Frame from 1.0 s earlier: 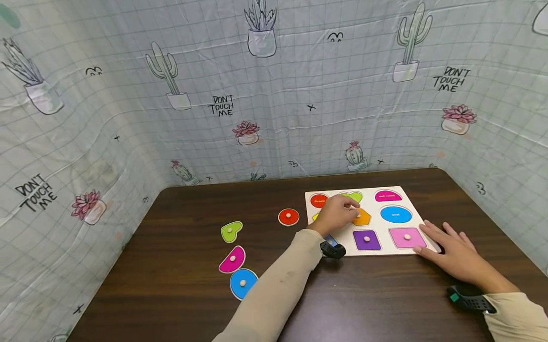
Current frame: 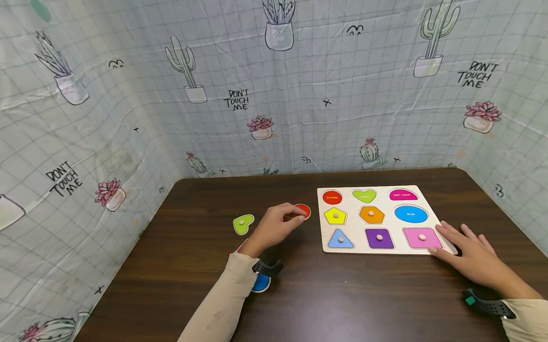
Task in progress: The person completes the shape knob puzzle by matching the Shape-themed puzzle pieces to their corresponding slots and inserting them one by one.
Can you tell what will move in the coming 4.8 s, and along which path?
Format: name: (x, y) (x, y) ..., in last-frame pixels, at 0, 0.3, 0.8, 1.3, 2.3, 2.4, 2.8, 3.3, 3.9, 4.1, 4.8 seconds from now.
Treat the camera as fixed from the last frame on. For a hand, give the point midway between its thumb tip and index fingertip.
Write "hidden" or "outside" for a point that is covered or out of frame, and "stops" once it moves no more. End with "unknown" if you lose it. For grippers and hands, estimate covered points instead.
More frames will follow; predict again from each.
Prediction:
blue oval puzzle piece: (259, 280) (259, 280) (259, 280) (259, 280) (256, 276) (256, 276) (259, 274) (260, 273) (273, 253) (280, 244) (289, 230)
left hand: (306, 216) (288, 222) (269, 241) (261, 264) (264, 271) (265, 271) (266, 269) (266, 268) (278, 248) (285, 241) (294, 227)

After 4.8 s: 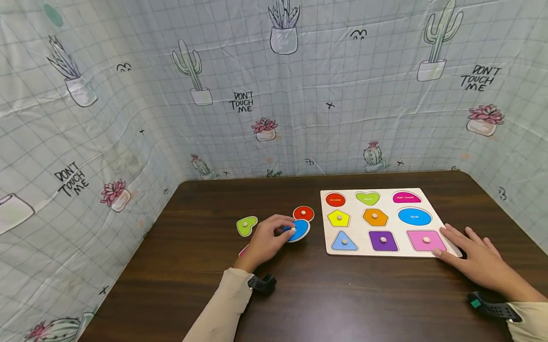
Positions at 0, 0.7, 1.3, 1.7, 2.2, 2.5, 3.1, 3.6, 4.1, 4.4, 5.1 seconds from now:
blue oval puzzle piece: (295, 231) (316, 226) (328, 223) (334, 219) (344, 218) (350, 218) (365, 217) (378, 217) (397, 215) (402, 217) (408, 217)
left hand: (298, 229) (319, 223) (329, 219) (335, 216) (345, 215) (351, 215) (366, 215) (380, 215) (395, 213) (400, 214) (406, 213)

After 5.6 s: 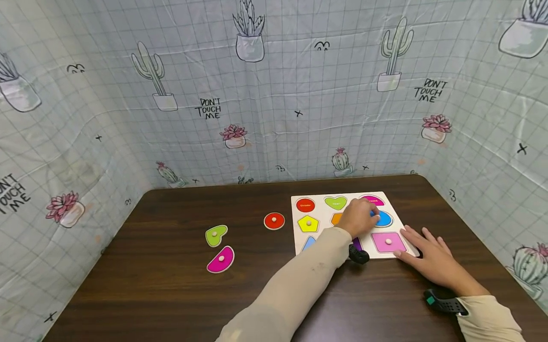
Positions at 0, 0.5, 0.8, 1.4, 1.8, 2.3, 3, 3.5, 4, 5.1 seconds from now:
left hand: (379, 215) (381, 215) (379, 216) (370, 204) (350, 208) (323, 205) (291, 205) (273, 206) (274, 210) (276, 217)

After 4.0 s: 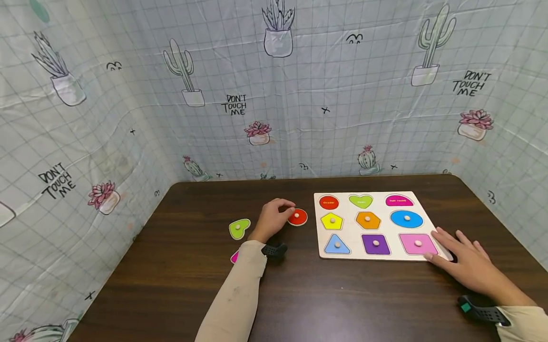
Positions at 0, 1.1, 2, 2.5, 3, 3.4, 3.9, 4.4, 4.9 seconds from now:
red circle puzzle piece: (297, 217) (298, 218) (297, 216) (300, 212) (306, 206) (309, 205) (308, 203) (314, 201) (320, 200)
left hand: (296, 207) (299, 213) (299, 213) (301, 210) (308, 203) (310, 203) (310, 200) (315, 198) (321, 198)

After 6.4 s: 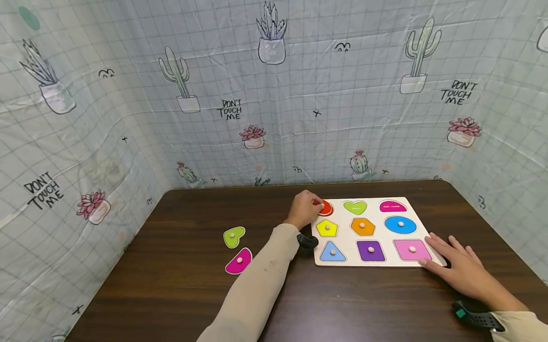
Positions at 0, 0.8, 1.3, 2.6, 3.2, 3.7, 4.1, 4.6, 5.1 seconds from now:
green heart puzzle piece: (234, 237) (234, 237) (234, 237) (234, 237) (234, 237) (234, 235) (235, 234) (233, 227) (232, 223)
left hand: (323, 205) (324, 205) (319, 199) (252, 217) (236, 226) (237, 231) (238, 230) (236, 227) (235, 223)

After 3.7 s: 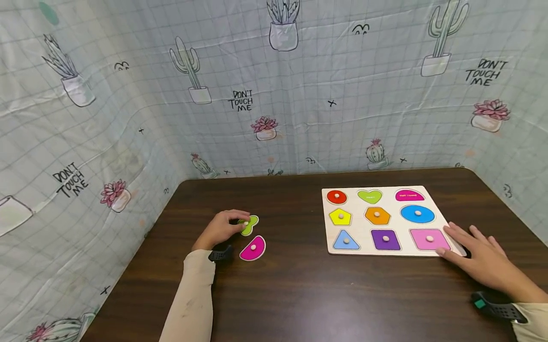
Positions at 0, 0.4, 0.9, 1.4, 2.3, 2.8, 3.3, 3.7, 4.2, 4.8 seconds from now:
green heart puzzle piece: (248, 225) (250, 225) (247, 218) (246, 214) (250, 211) (252, 212) (274, 208) (292, 209) (311, 206) (335, 200)
left hand: (251, 222) (252, 221) (250, 217) (248, 214) (252, 211) (255, 212) (275, 209) (292, 208) (311, 204) (334, 199)

